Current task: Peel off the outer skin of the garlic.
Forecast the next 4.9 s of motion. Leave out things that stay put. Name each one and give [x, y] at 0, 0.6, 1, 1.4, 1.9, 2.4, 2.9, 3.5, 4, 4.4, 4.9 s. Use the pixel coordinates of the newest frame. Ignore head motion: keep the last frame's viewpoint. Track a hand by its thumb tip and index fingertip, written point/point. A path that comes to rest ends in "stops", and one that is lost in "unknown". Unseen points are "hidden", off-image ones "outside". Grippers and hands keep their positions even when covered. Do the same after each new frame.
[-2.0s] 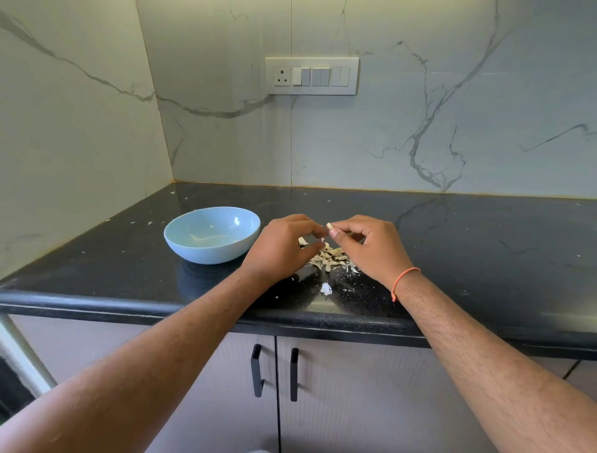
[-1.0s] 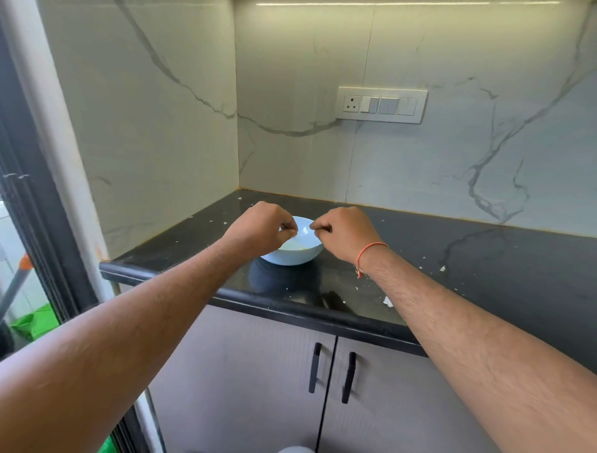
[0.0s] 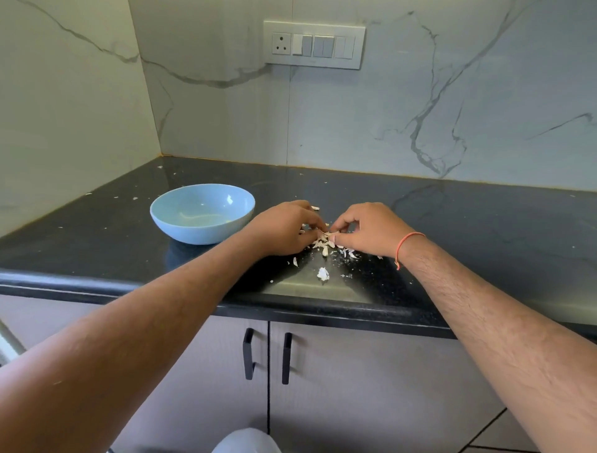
pale garlic clove: hidden [331, 220] [330, 212] [329, 220] [328, 216] [344, 212] [331, 217] [335, 204] [354, 218] [347, 207] [325, 213]
left hand: [319, 231]/[327, 230] [326, 225]/[327, 217] [323, 220]/[320, 218] [324, 220]/[325, 219] [328, 217]/[323, 219] [322, 225]/[318, 219] [326, 225]/[329, 221] [330, 217]/[334, 209] [314, 208]/[322, 207] [312, 207]/[320, 205] [324, 216]/[327, 207]
right hand: [328, 237]/[330, 234] [329, 209]/[334, 222] [331, 220]/[330, 215] [328, 228]/[329, 227] [331, 222]/[334, 220] [344, 216]/[345, 214] [332, 220]/[328, 211] [337, 210]/[338, 206] [355, 218]/[352, 215] [348, 209]/[349, 211] [328, 212]/[323, 217]

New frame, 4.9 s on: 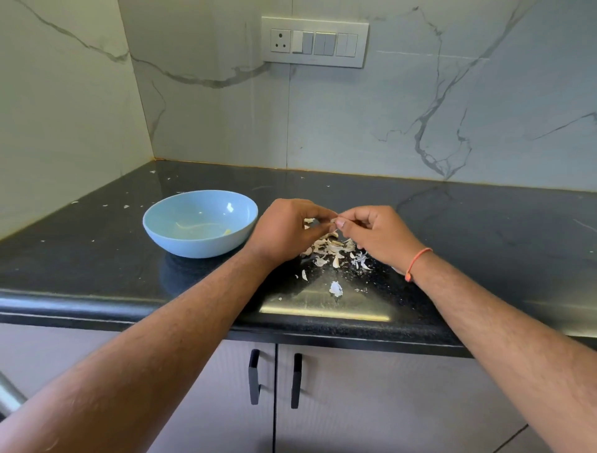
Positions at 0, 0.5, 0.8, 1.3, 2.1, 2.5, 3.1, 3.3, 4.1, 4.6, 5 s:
left hand: [333, 224]/[336, 214] [332, 226]/[337, 218] [330, 222]/[331, 216] [329, 216]/[331, 220] [334, 221]/[337, 217] [330, 222]/[331, 224] [324, 216]/[326, 219] [334, 224]/[336, 216] [330, 214]/[328, 222] stops
right hand: [338, 220]/[332, 225] [340, 226]/[337, 236] [341, 224]/[337, 224] [341, 218]/[338, 220] [343, 219]/[341, 218] [343, 223]/[341, 223] [344, 218]/[339, 214] [344, 214]/[342, 208] [343, 222]/[340, 215] [338, 223]/[337, 216] [340, 218]/[340, 209]

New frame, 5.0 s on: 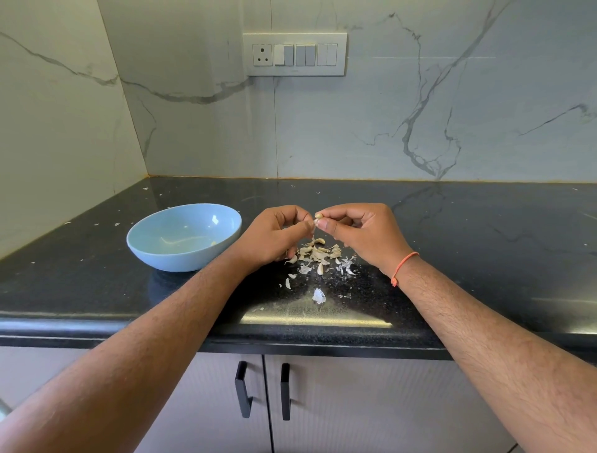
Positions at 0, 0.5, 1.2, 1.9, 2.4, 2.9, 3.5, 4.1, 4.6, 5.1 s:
pale garlic clove: [318, 217] [330, 204] [319, 223] [317, 222] [321, 223] [319, 225] [318, 219] [317, 223] stops
left hand: [309, 222]/[310, 229] [314, 233]/[311, 236] [317, 229]/[320, 217] [309, 221]/[315, 222] [314, 227]/[315, 221] [315, 227]/[314, 229] [314, 221]/[315, 219] [312, 214]/[313, 219] [311, 216]/[312, 227] [310, 216]/[308, 220]
right hand: [321, 224]/[321, 216] [332, 210]/[327, 211] [326, 224]/[322, 227] [324, 222]/[320, 226] [326, 223]/[324, 224] [321, 227]/[322, 220] [324, 222]/[325, 207] [317, 228]/[316, 231] [319, 232]/[315, 228] [318, 234]/[320, 226]

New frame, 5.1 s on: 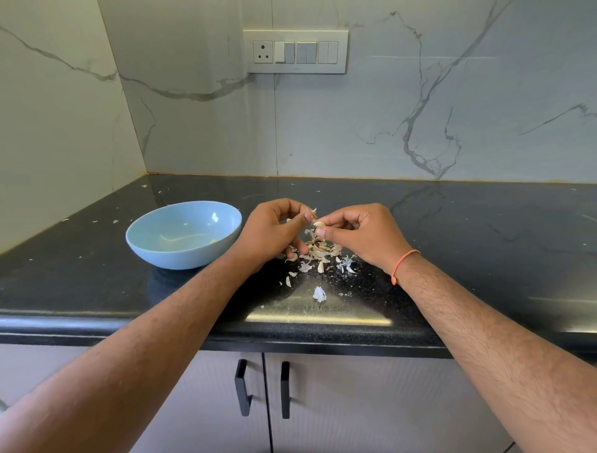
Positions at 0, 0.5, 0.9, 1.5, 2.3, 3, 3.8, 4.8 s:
pale garlic clove: [319, 224] [325, 227] [325, 220] [327, 220] [334, 224] [325, 225] [320, 218] [324, 209]
left hand: [311, 214]/[309, 218] [320, 229]/[322, 224] [311, 230]/[314, 229] [314, 218]/[311, 228] [311, 217]/[315, 213] [316, 227]/[317, 227] [313, 220]/[313, 224] [316, 222]/[307, 226]
right hand: [319, 232]/[320, 224] [323, 234]/[325, 227] [324, 225]/[320, 212] [324, 224]/[324, 218] [335, 228]/[327, 223] [324, 230]/[321, 219] [324, 225]/[322, 212] [331, 212]/[332, 208]

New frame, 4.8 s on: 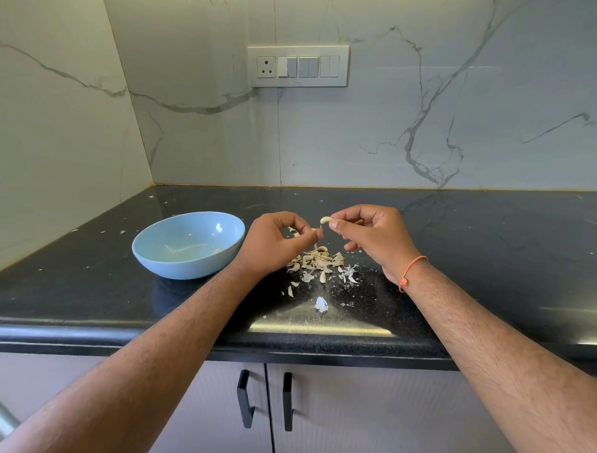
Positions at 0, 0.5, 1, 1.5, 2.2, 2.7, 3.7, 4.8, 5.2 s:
left hand: [318, 232]/[309, 236] [315, 231]/[317, 222] [318, 234]/[316, 227] [312, 216]/[316, 206] [191, 219]/[196, 222] [298, 312]/[274, 268] [306, 230]/[314, 234] [321, 245]/[319, 242] [317, 245]/[318, 243]
right hand: [333, 222]/[333, 219] [327, 231]/[328, 229] [325, 238]/[327, 231] [325, 219]/[325, 221] [231, 219]/[225, 223] [343, 249]/[335, 253] [332, 244]/[332, 247] [327, 247]/[323, 236] [322, 246]/[324, 239]

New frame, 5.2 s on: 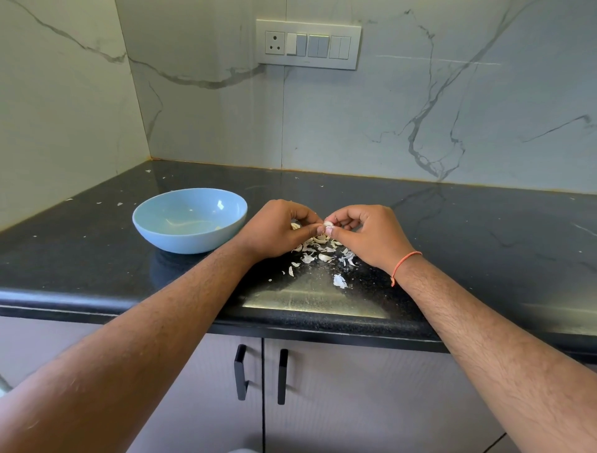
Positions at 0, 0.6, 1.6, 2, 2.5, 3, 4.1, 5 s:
white unpeeled garlic clove: [328, 226] [328, 216] [327, 223] [324, 216] [350, 224] [354, 233] [335, 207] [327, 212]
left hand: [319, 228]/[320, 227] [320, 221]/[320, 227] [321, 221]/[321, 226] [317, 215]/[319, 219] [311, 202]/[311, 209] [312, 202]/[312, 208] [311, 211]/[312, 209] [321, 225]/[320, 219]
right hand: [324, 229]/[326, 223] [328, 223]/[327, 213] [323, 230]/[324, 204] [327, 223]/[326, 214] [351, 225]/[351, 224] [351, 222]/[354, 224] [336, 213]/[338, 219] [329, 205]/[333, 216]

